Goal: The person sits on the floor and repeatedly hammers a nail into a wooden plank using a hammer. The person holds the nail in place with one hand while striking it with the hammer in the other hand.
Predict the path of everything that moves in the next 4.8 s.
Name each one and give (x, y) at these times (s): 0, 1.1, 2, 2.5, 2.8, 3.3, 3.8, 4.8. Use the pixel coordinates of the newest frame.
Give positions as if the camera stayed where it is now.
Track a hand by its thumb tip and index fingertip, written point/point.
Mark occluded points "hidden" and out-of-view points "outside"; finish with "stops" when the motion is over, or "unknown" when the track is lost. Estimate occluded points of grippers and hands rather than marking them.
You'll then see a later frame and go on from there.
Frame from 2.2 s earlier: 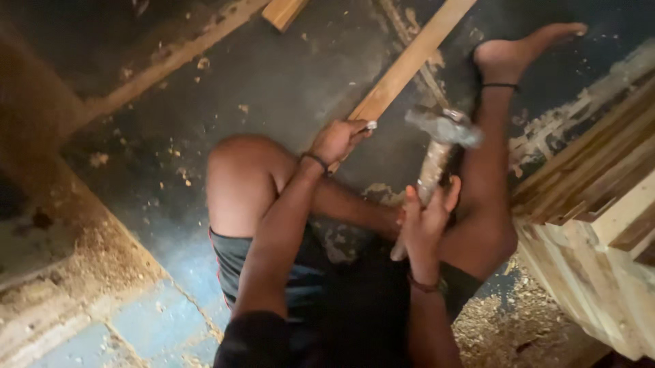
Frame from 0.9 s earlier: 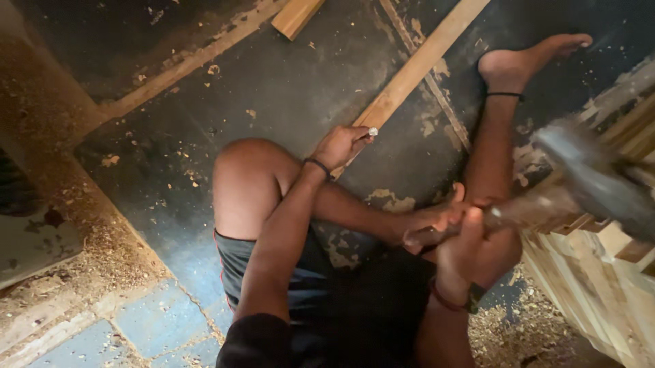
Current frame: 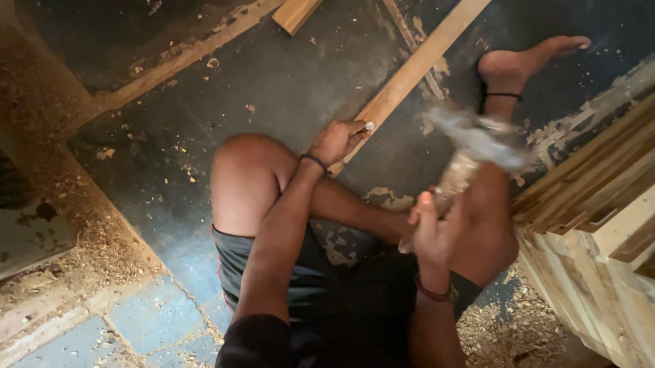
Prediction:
wooden-handled hammer: (461, 172) (519, 170) (453, 159) (468, 166) (383, 164) (454, 176) (385, 193) (383, 188)
nail-like metal chisel: (366, 128) (361, 128) (359, 125) (360, 125) (357, 128) (361, 131) (350, 111) (369, 98)
left hand: (363, 135)/(365, 131) (363, 134)/(364, 128) (356, 132)/(359, 124) (358, 133)/(361, 124) (349, 139)/(358, 131) (354, 132)/(360, 125) (341, 117)/(346, 111) (365, 106)/(364, 97)
right hand: (426, 190)/(435, 184) (460, 195)/(461, 193) (420, 188)/(429, 183) (430, 182)/(445, 180) (384, 196)/(396, 199) (425, 199)/(429, 200) (374, 199)/(374, 205) (381, 200)/(373, 198)

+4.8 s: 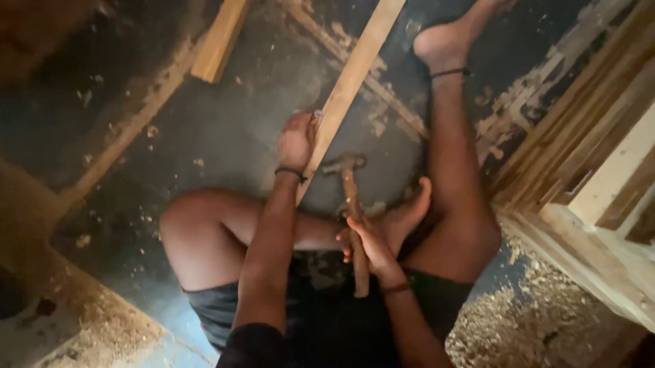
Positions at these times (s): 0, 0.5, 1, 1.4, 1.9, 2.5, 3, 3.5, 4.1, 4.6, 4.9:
wooden-handled hammer: (352, 204) (356, 202) (375, 201) (398, 179) (427, 165) (409, 164) (435, 175) (404, 171) (515, 240) (396, 176) (452, 200)
nail-like metal chisel: (316, 117) (303, 136) (312, 136) (314, 138) (319, 140) (318, 138) (326, 139) (319, 139) (330, 141) stops
left hand: (314, 126)/(311, 117) (303, 143)/(305, 135) (316, 143)/(315, 137) (317, 143)/(315, 136) (319, 146)/(319, 140) (321, 143)/(320, 136) (324, 145)/(324, 138) (322, 144)/(321, 139) (331, 145)/(328, 141) stops
right hand: (350, 218)/(346, 215) (350, 217)/(352, 218) (362, 233)/(367, 220) (371, 226)/(383, 216) (381, 214)/(408, 200) (377, 220)/(395, 201) (380, 219)/(413, 205) (379, 224)/(406, 199) (407, 239)/(428, 227) (377, 225)/(392, 215) (386, 239)/(387, 247)

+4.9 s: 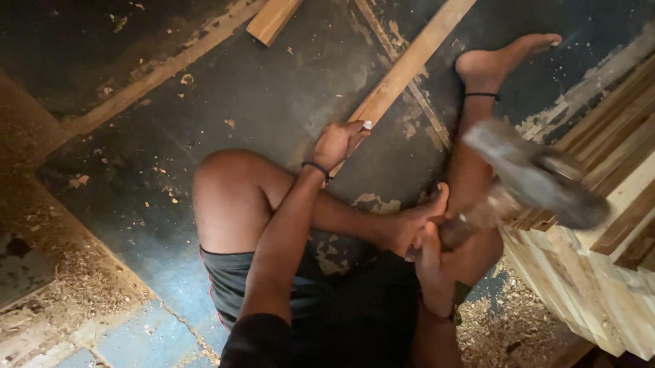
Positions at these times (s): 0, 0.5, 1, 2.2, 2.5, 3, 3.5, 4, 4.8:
wooden-handled hammer: (501, 199) (405, 165) (486, 174) (468, 183) (561, 213) (413, 177) (569, 212) (415, 172) (519, 195)
right hand: (428, 226)/(431, 233) (400, 205)/(429, 188) (431, 212)/(445, 204) (418, 220)/(434, 209) (459, 229)/(471, 223) (397, 218)/(408, 217) (466, 221)/(482, 214) (397, 213)/(405, 214) (437, 210)/(435, 217)

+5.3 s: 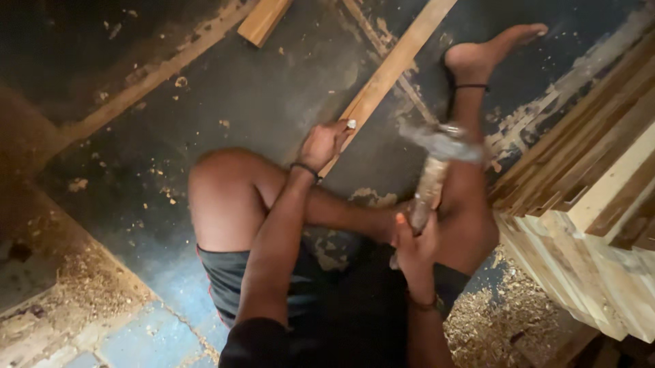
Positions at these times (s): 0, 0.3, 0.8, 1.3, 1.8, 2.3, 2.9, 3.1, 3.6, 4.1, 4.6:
wooden-handled hammer: (432, 179) (544, 226) (379, 164) (438, 177) (420, 176) (432, 158) (513, 170) (371, 154) (445, 164) (443, 172) (410, 159)
nail-like metal chisel: (350, 126) (351, 128) (345, 132) (342, 125) (345, 127) (336, 119) (341, 125) stops
left hand: (351, 133)/(350, 125) (352, 134)/(348, 130) (349, 135)/(349, 130) (345, 129)/(344, 124) (344, 133)/(344, 128) (337, 127)/(337, 121) (342, 131)/(341, 126) stops
right hand: (401, 215)/(409, 209) (437, 226)/(455, 215) (379, 200)/(390, 195) (404, 217)/(413, 211) (396, 199)/(415, 192) (401, 201)/(408, 196) (427, 196)/(450, 183) (379, 190)/(393, 182) (403, 205)/(412, 197) (401, 200)/(427, 189) (391, 203)/(401, 201)

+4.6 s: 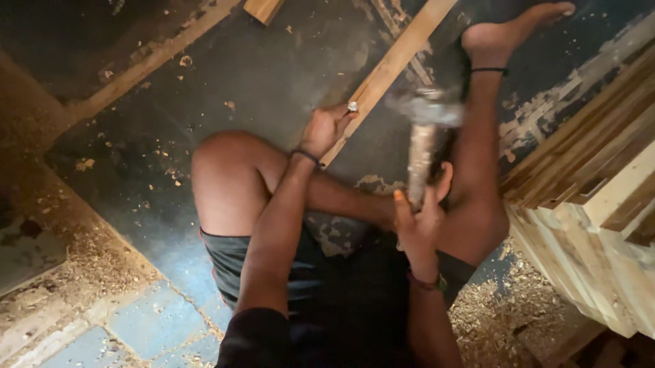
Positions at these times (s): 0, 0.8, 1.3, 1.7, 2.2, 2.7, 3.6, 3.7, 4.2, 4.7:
wooden-handled hammer: (421, 148) (388, 149) (496, 177) (536, 173) (432, 158) (489, 176) (564, 252) (559, 262) (427, 148) (555, 212)
nail-like metal chisel: (351, 107) (355, 117) (358, 115) (360, 118) (358, 116) (363, 119) (360, 121) (362, 121) (361, 117) (353, 117)
left hand: (354, 116)/(352, 110) (355, 122)/(353, 117) (359, 121)/(358, 116) (357, 122)/(360, 117) (362, 123)/(357, 119) (364, 124)/(363, 118) (362, 127)/(358, 123) (362, 127)/(359, 123) (360, 125)/(358, 120) (354, 123)/(351, 120)
right hand: (399, 193)/(409, 191) (385, 192)/(397, 195) (424, 199)/(414, 210) (433, 194)/(445, 189) (406, 200)/(415, 196) (424, 201)/(429, 198) (464, 229)/(479, 218) (472, 233)/(490, 223) (401, 196)/(409, 196) (450, 217)/(461, 204)

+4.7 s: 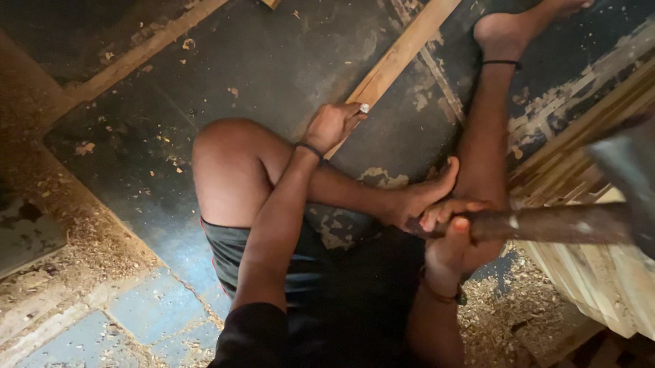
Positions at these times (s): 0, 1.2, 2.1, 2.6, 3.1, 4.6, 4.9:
wooden-handled hammer: (573, 220) (570, 210) (521, 148) (377, 139) (436, 136) (404, 171) (391, 171)
nail-like metal chisel: (362, 109) (359, 105) (353, 102) (353, 104) (348, 95) (294, 112) (317, 108)
left hand: (363, 116)/(360, 112) (359, 111)/(358, 107) (356, 109)/(354, 103) (353, 112)/(351, 108) (349, 103)/(349, 95) (304, 119)/(306, 116) (323, 114)/(324, 109)
right hand: (460, 220)/(472, 206) (462, 210)/(474, 198) (454, 196)/(457, 181) (386, 178)/(401, 176) (407, 190)/(411, 182) (399, 177)/(394, 180) (381, 200)/(379, 196)

